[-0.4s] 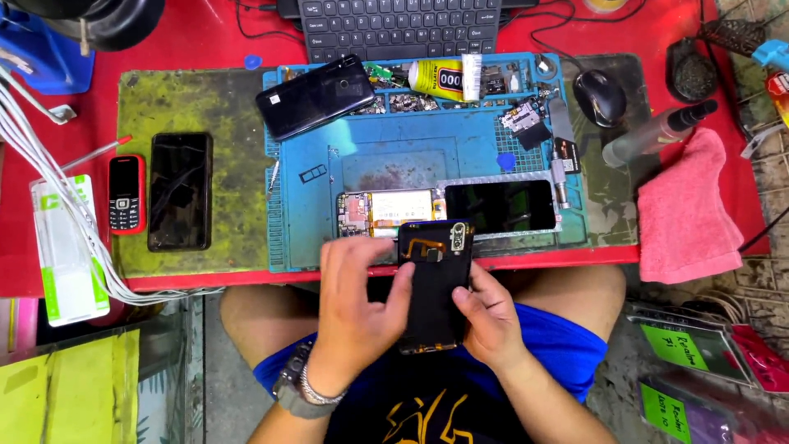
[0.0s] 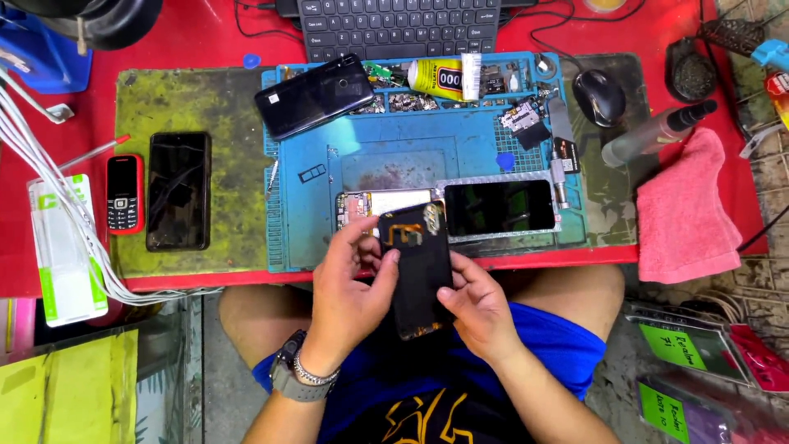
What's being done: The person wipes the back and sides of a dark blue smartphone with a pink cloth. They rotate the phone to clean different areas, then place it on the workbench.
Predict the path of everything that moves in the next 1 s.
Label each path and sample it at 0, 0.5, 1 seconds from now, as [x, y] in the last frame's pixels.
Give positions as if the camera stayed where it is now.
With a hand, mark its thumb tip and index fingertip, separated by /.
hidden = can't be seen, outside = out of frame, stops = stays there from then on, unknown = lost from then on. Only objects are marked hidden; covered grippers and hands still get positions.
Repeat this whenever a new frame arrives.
dark phone back cover with orange flex cable: [418, 270] [459, 139] [434, 138]
left hand: [390, 255]/[371, 216] [352, 242]/[308, 190] [354, 247]/[321, 194]
right hand: [439, 291]/[439, 251] [496, 106]/[495, 93] [497, 123]/[500, 95]

